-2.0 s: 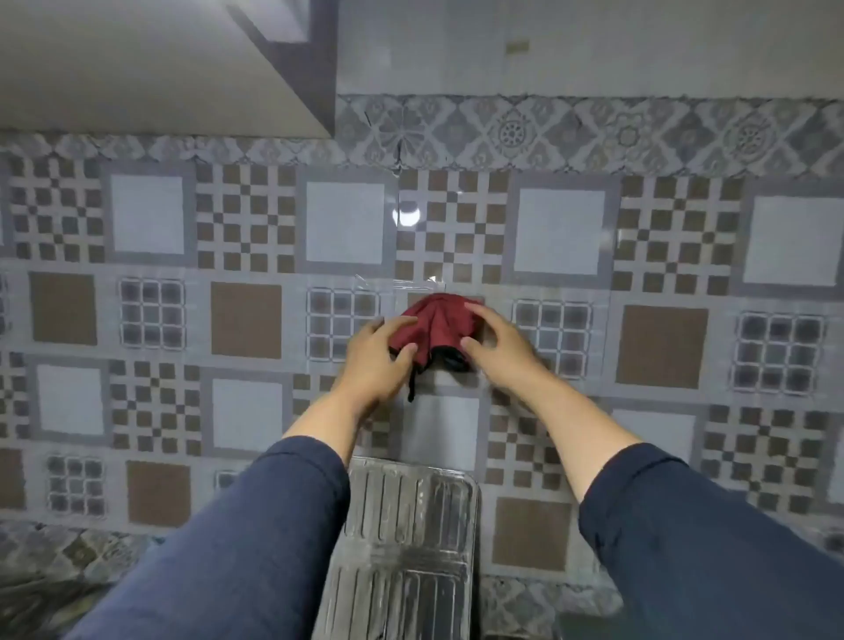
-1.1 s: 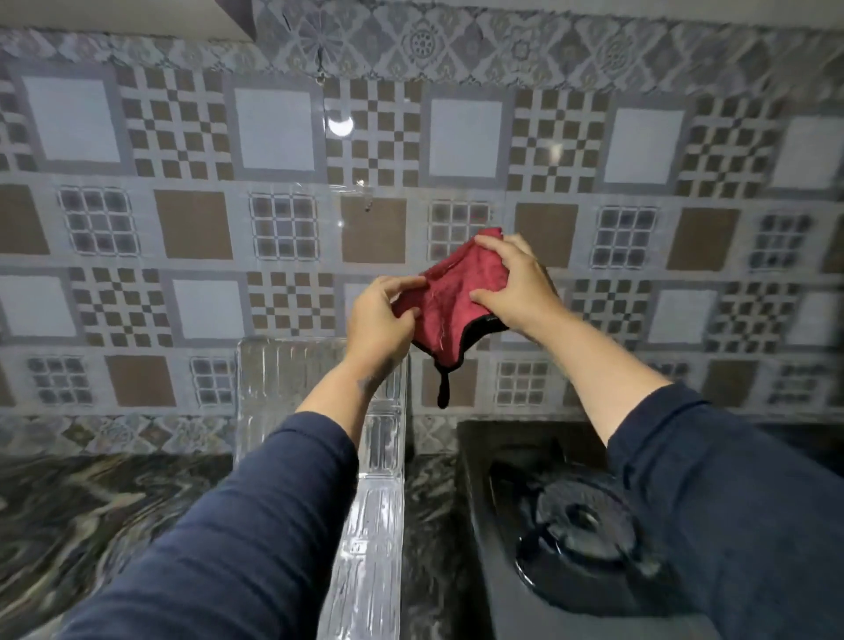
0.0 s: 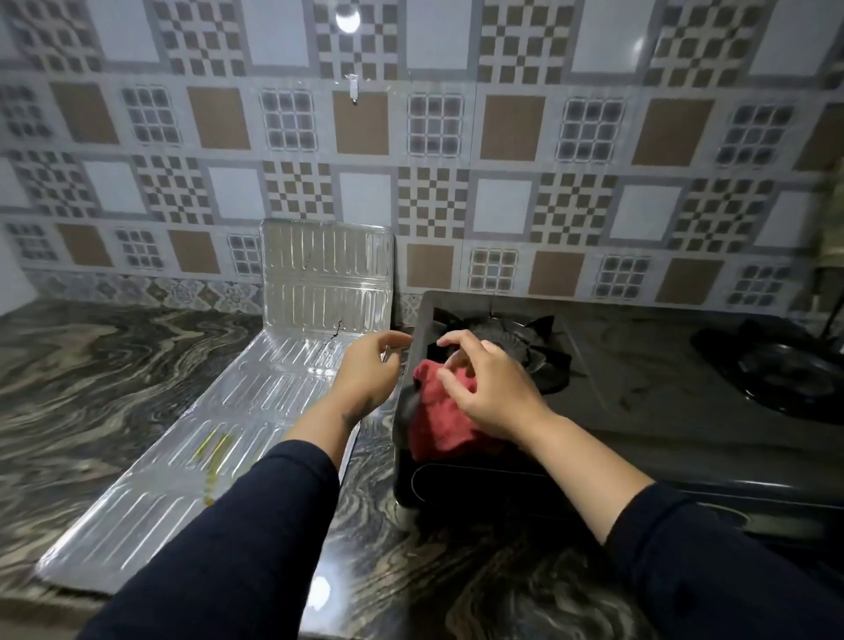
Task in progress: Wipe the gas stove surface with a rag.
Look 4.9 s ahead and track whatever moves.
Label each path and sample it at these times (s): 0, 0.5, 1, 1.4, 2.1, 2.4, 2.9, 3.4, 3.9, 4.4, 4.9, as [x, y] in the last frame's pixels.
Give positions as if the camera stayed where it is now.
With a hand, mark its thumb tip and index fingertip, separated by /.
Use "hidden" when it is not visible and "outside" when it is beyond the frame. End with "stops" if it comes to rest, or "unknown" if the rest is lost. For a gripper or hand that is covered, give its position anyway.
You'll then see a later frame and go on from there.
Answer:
red rag with black trim: [444, 412] [464, 429] [541, 436] [600, 401] [577, 333] [570, 327] [537, 308] [448, 299] [449, 302] [446, 302] [475, 303]
left hand: [393, 353]/[412, 340] [458, 353]/[475, 346] [506, 353]/[523, 356] [522, 340]/[538, 342] [486, 318]/[491, 310] [481, 319]/[462, 301] [491, 309]/[453, 283] [485, 311]/[449, 281] [480, 303]/[443, 278] [476, 303]/[439, 277] [481, 308]/[445, 283]
right hand: [436, 373]/[434, 341] [434, 420]/[435, 389] [517, 423]/[518, 393] [585, 383]/[578, 358] [564, 320]/[552, 305] [554, 323]/[545, 298] [510, 311]/[505, 284] [437, 309]/[426, 279] [436, 308]/[429, 285] [437, 311]/[427, 279] [463, 297]/[458, 286]

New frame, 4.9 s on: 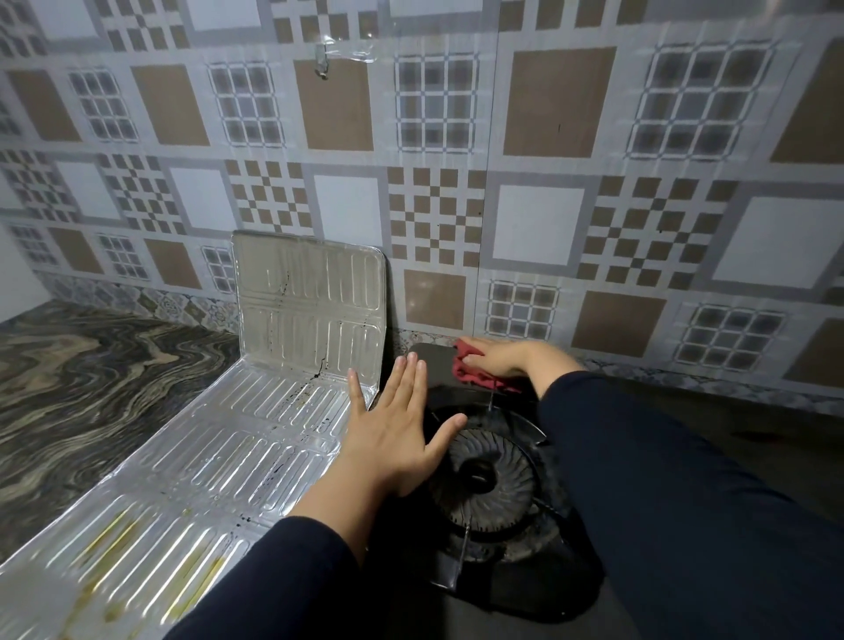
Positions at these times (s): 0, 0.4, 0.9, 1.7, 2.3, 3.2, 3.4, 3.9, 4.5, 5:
red rag with black trim: [481, 367] [610, 401] [714, 561] outside outside outside [794, 598] [736, 470] [766, 421] outside
left hand: [460, 415]/[420, 353] [574, 434]/[529, 367] [659, 516]/[642, 438] outside outside [744, 561]/[759, 524] [698, 508]/[714, 479] [675, 440]/[682, 421] [676, 401]/[690, 388] [712, 405]/[733, 391]
right hand: [462, 360]/[462, 337] [582, 396]/[591, 361] [665, 553]/[676, 491] outside outside outside/[801, 593] [713, 570]/[803, 527] [693, 462]/[711, 420] [723, 402]/[780, 387] [824, 392]/outside

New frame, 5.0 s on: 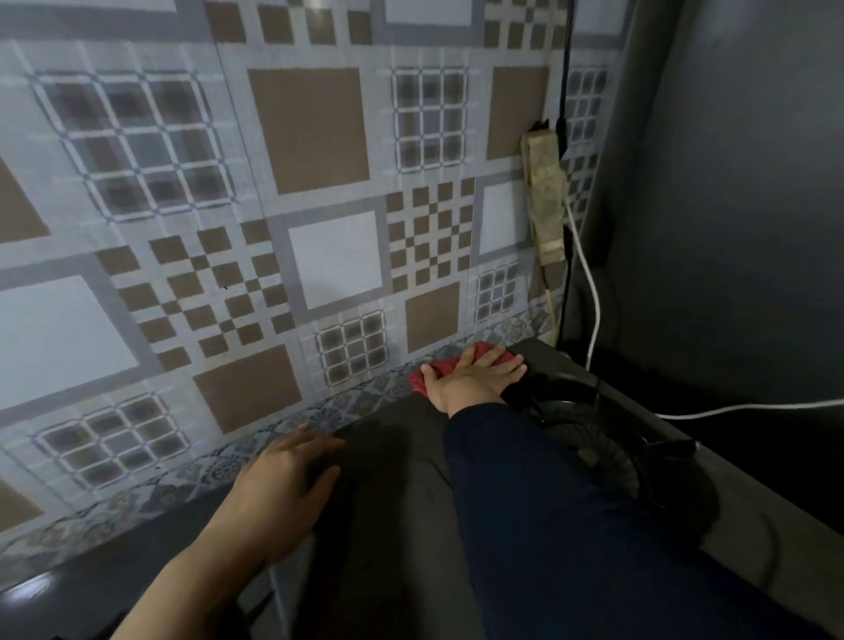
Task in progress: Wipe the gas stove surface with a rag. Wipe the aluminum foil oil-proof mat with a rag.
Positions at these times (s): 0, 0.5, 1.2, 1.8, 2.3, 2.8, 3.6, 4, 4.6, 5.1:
red rag with black trim: [462, 368] [521, 349] [391, 444] outside hidden hidden hidden outside hidden hidden
left hand: [340, 461]/[354, 429] [346, 425]/[359, 395] [324, 508]/[329, 464] outside unknown
right hand: [424, 365]/[479, 344] [475, 340]/[535, 326] [349, 473]/[386, 410] outside unknown

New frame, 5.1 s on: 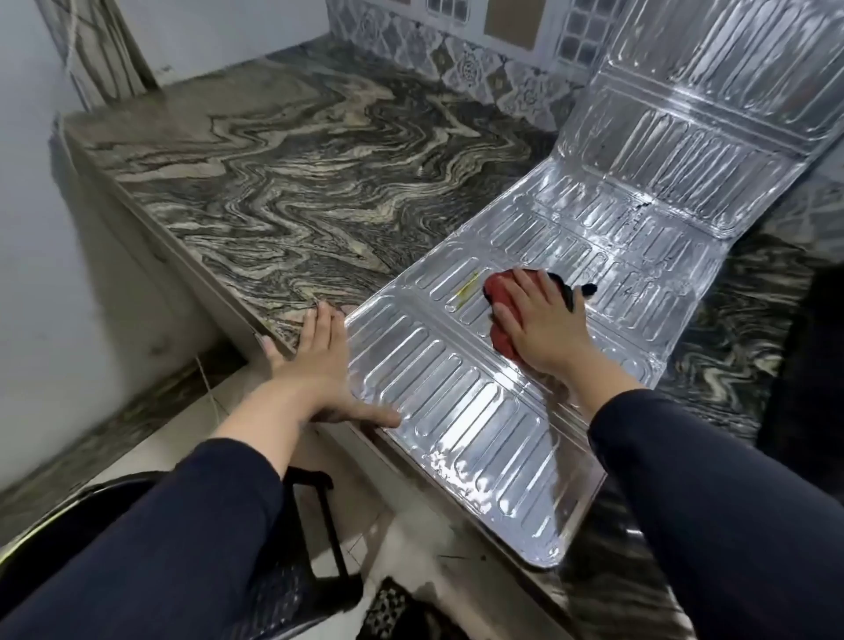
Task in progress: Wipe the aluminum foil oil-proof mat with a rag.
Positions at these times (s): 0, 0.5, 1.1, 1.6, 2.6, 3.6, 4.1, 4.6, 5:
red rag with black trim: [522, 307] [410, 315] [446, 305] [472, 277] [528, 352] [493, 325] [562, 323] [608, 284] [676, 227]
ribbed aluminum foil oil-proof mat: [617, 227] [621, 229] [595, 282] [573, 299] [544, 285] [501, 301] [502, 304] [523, 321] [537, 326]
left hand: [407, 424]/[338, 306] [404, 426]/[338, 311] [427, 399]/[367, 284] [430, 426]/[382, 300] [454, 394]/[410, 271] [454, 412]/[418, 291] [505, 360]/[471, 241] [534, 339]/[483, 239] [530, 337]/[487, 237]
right hand: [498, 303]/[503, 276] [390, 317]/[380, 292] [421, 297]/[435, 268] [449, 275]/[451, 249] [503, 347]/[514, 312] [466, 327]/[465, 293] [538, 316]/[542, 285] [588, 276]/[597, 253] [662, 215]/[680, 206]

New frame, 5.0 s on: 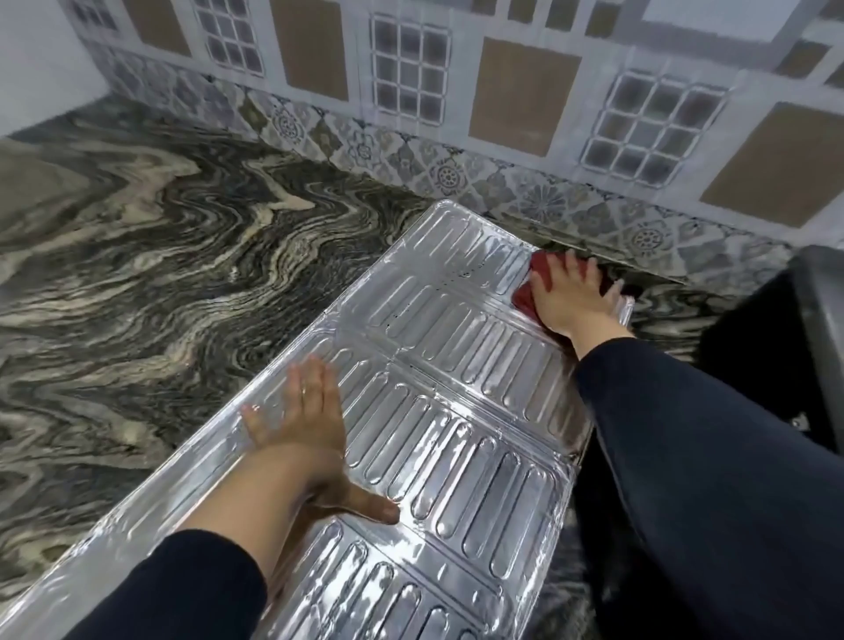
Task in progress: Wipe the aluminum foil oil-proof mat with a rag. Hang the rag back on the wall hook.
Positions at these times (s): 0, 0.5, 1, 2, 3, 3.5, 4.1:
red rag with black trim: [554, 284] [367, 390] [464, 251] [527, 466] hidden hidden hidden
ribbed aluminum foil oil-proof mat: [422, 455] [409, 470] [422, 453] [401, 458] [401, 458] hidden hidden
left hand: [398, 524]/[327, 366] [401, 532]/[326, 366] [395, 526]/[329, 369] [445, 441]/[432, 360] outside outside outside
right hand: [536, 276]/[552, 257] [351, 384]/[345, 351] [461, 241]/[476, 224] [535, 384]/[484, 345] outside outside outside

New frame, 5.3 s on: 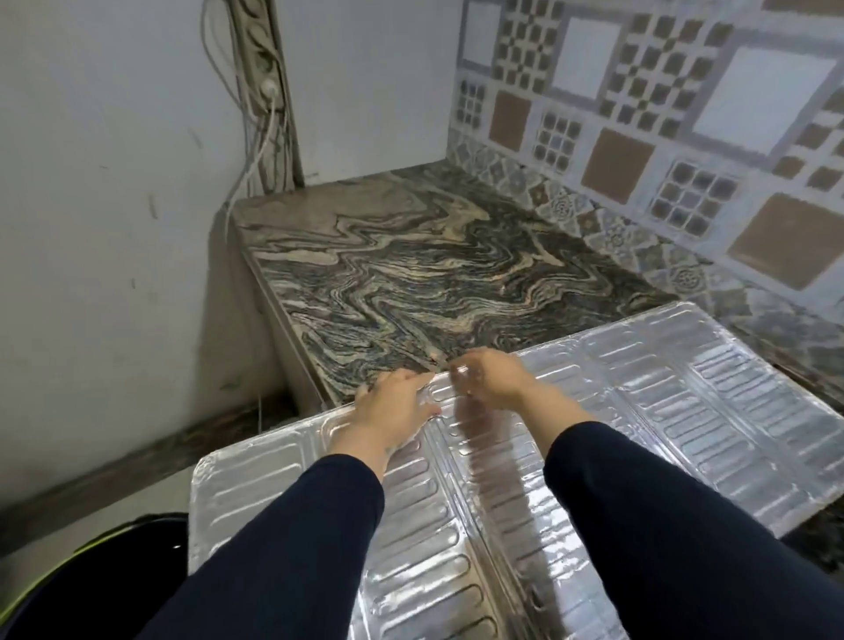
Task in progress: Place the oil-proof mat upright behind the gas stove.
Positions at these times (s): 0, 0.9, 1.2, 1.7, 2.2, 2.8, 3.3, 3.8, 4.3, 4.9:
ribbed aluminum foil oil-proof mat: [534, 482] [488, 434] [462, 371] [436, 380] [532, 268] outside outside outside outside outside
left hand: [441, 403]/[434, 372] [444, 304]/[455, 261] [436, 230]/[456, 176] [393, 231]/[410, 179] [504, 111]/[537, 52] outside outside outside outside outside
right hand: [455, 377]/[446, 372] [493, 278]/[472, 269] [513, 210]/[488, 193] [628, 241]/[597, 201] [834, 112]/[776, 78] outside outside outside outside outside

